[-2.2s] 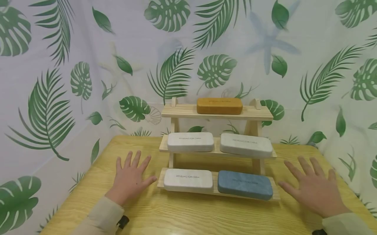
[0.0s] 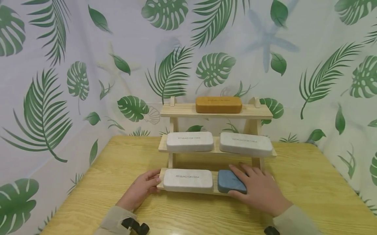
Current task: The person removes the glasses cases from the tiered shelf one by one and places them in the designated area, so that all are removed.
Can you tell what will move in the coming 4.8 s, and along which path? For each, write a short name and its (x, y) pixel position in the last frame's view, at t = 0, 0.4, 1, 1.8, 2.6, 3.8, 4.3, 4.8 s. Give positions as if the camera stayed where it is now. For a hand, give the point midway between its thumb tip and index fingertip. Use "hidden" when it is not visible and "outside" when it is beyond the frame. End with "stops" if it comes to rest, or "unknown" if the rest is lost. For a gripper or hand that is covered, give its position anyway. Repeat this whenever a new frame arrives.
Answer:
blue glasses case: (242, 183) (242, 184) (244, 185) (263, 184) (293, 172) (279, 152) stops
right hand: (231, 173) (230, 175) (234, 179) (252, 178) (283, 168) (270, 150) stops

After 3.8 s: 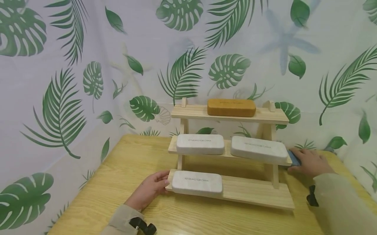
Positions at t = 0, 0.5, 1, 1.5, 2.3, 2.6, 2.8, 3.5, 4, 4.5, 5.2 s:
blue glasses case: (295, 159) (295, 161) (294, 161) (295, 163) (299, 164) stops
right hand: (284, 156) (286, 158) (284, 158) (285, 160) (289, 163) (289, 163) (289, 163) (280, 161) (257, 169) (228, 177) (203, 181)

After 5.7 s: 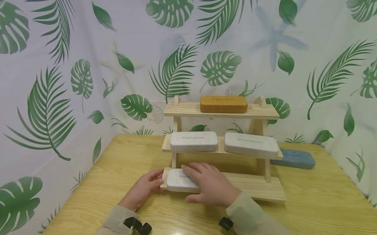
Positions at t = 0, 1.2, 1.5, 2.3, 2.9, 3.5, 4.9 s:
white glasses case: (191, 180) (190, 180) (191, 181) (204, 187) (224, 187) (245, 185) (294, 180)
right hand: (189, 177) (189, 175) (190, 176) (202, 181) (218, 181) (236, 179) (283, 174)

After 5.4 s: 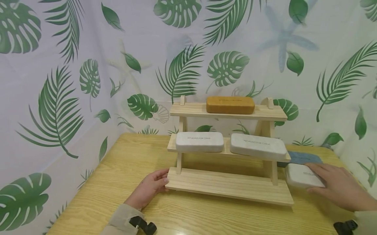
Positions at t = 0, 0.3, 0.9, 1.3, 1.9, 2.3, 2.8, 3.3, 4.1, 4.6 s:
white glasses case: (310, 177) (307, 175) (298, 171) (296, 169) (294, 165) (293, 164) (290, 163) (299, 163) stops
right hand: (300, 173) (297, 171) (290, 166) (289, 164) (287, 160) (288, 159) (285, 158) (285, 155) (283, 146) (273, 144)

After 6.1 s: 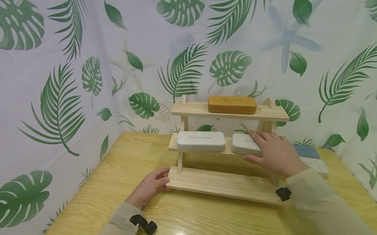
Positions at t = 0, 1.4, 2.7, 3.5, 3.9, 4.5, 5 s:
white glasses case: (257, 146) (263, 153) (319, 167) (311, 176) (312, 178) (310, 176) (311, 175)
right hand: (246, 141) (252, 150) (304, 163) (294, 171) (292, 173) (292, 174) (290, 168)

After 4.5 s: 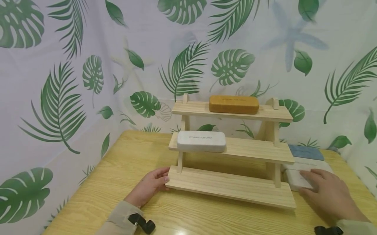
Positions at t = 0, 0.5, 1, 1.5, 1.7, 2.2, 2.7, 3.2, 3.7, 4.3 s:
right hand: (296, 176) (293, 170) (291, 166) (287, 162) (283, 162) (266, 156) (248, 151) (227, 143) (215, 140) (205, 138)

